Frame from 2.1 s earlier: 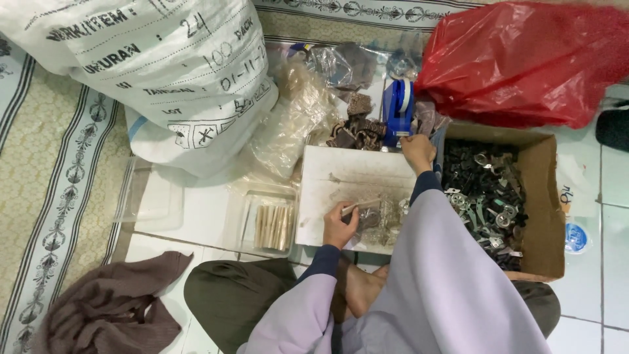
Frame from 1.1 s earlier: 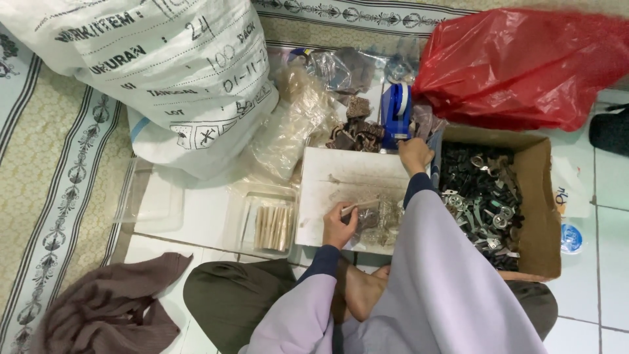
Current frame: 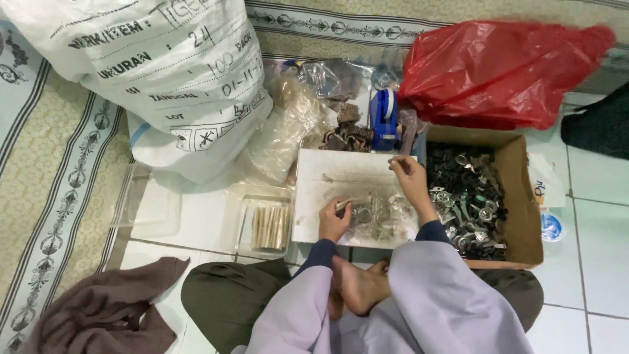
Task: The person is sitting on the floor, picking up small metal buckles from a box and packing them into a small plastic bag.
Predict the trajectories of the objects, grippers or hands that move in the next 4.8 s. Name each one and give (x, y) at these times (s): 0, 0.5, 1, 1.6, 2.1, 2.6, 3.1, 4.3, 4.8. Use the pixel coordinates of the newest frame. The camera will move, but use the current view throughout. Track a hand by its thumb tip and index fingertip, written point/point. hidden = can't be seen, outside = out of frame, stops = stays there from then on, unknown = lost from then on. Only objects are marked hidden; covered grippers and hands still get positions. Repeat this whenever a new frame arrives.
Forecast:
small clear packet of pale sticks: (352, 204) (360, 205) (368, 216) (366, 219) (361, 221) (348, 228) (305, 236) (248, 224) (250, 222)
left hand: (350, 204)/(346, 205) (354, 206)/(353, 208) (361, 220)/(363, 222) (361, 223)/(361, 233) (352, 223)/(353, 229) (356, 234)/(347, 227) (311, 244)/(300, 236) (256, 232)/(234, 225) (260, 233)/(242, 228)
right hand: (393, 163)/(391, 161) (383, 210)/(379, 208) (375, 227)/(372, 226) (367, 226)/(372, 231) (371, 234)/(393, 217) (353, 224)/(360, 231) (322, 227)/(316, 218) (252, 211)/(243, 213) (255, 209)/(249, 206)

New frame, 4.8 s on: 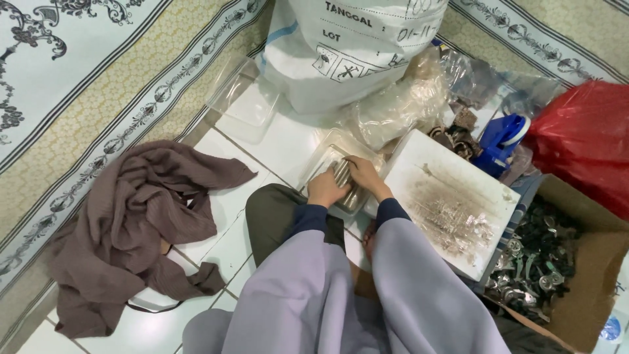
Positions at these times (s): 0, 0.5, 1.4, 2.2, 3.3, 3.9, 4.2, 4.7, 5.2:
brown patterned rag: (456, 138) (456, 138) (454, 137) (449, 139) (433, 216) (437, 212) (432, 193) (438, 204) (444, 230)
left hand: (349, 186)/(331, 174) (350, 186)/(336, 162) (458, 172)/(456, 155) (464, 181)/(461, 164) (437, 226)/(439, 223) (416, 185)/(417, 186) (424, 187)/(436, 185) (463, 214)/(461, 208) (468, 210)/(470, 213)
right hand: (351, 163)/(344, 158) (352, 167)/(345, 155) (477, 154)/(481, 149) (476, 157)/(477, 150) (474, 240)/(461, 243) (510, 243)/(507, 238) (522, 234)/(531, 222) (491, 232)/(482, 223) (528, 229)/(518, 229)

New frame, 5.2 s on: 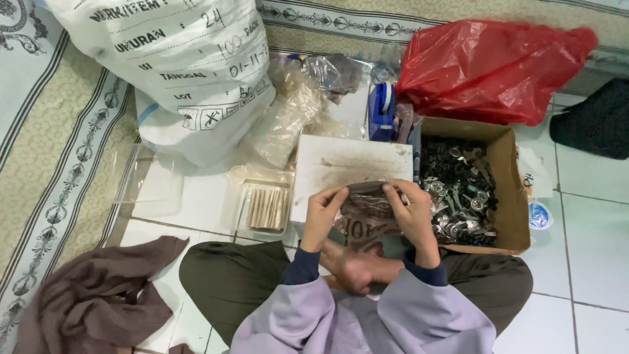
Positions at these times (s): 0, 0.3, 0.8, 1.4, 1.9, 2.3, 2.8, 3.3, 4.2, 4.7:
brown patterned rag: (367, 208) (353, 201) (339, 200) (366, 209) (360, 202) (345, 205) (352, 205) (353, 202) (354, 204) (346, 205)
left hand: (345, 189)/(351, 190) (331, 188)/(342, 185) (325, 195)/(333, 189) (330, 204)/(345, 208) (343, 195)/(344, 196) (326, 193)/(320, 204) (336, 194)/(335, 195) (347, 206)/(345, 217) (364, 206)/(355, 215) (345, 198)/(359, 209)
right hand: (390, 184)/(384, 187) (401, 178)/(397, 164) (360, 205)/(356, 201) (380, 182)/(380, 170) (380, 185)/(381, 178) (342, 207)/(352, 188) (367, 188)/(358, 188) (381, 179)/(388, 157) (445, 187)/(397, 158) (430, 203)/(381, 173)

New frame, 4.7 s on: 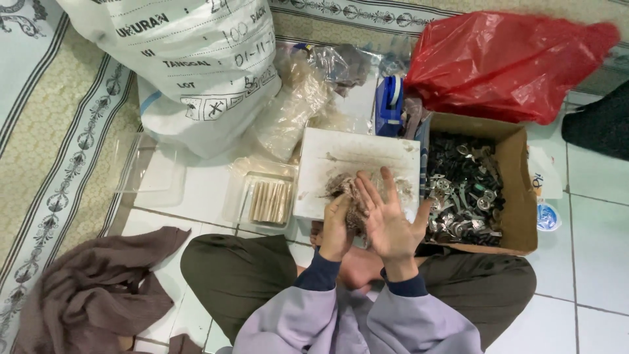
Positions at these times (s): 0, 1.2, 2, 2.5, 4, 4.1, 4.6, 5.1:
left hand: (347, 194)/(360, 205) (331, 188)/(349, 193) (333, 209)/(338, 209) (335, 193)/(342, 206) (343, 199)/(352, 219) (327, 196)/(338, 209) (358, 201)/(369, 204) (350, 192)/(357, 201)
right hand: (434, 202)/(384, 169) (421, 207)/(370, 178) (370, 204)/(363, 198) (374, 212)/(361, 207) (449, 199)/(395, 168) (459, 201)/(405, 170) (435, 201)/(378, 179) (428, 196)/(376, 180)

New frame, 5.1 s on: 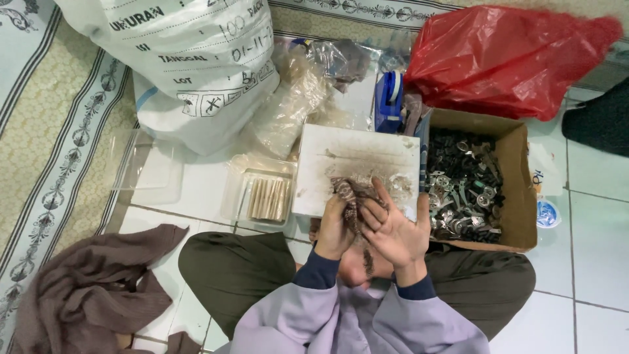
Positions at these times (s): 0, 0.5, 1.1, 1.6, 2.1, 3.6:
brown patterned rag: (354, 206) (358, 216) (348, 190) (361, 201) (353, 199) (363, 204)
left hand: (349, 192)/(356, 200) (354, 208)/(364, 215) (358, 199)/(365, 198) (365, 198)/(359, 227) (347, 197)/(341, 209) (356, 192)/(352, 222)
right hand: (427, 195)/(375, 180) (421, 194)/(370, 180) (435, 197)/(373, 189) (422, 212)/(369, 211) (432, 203)/(381, 199) (379, 207)/(374, 210)

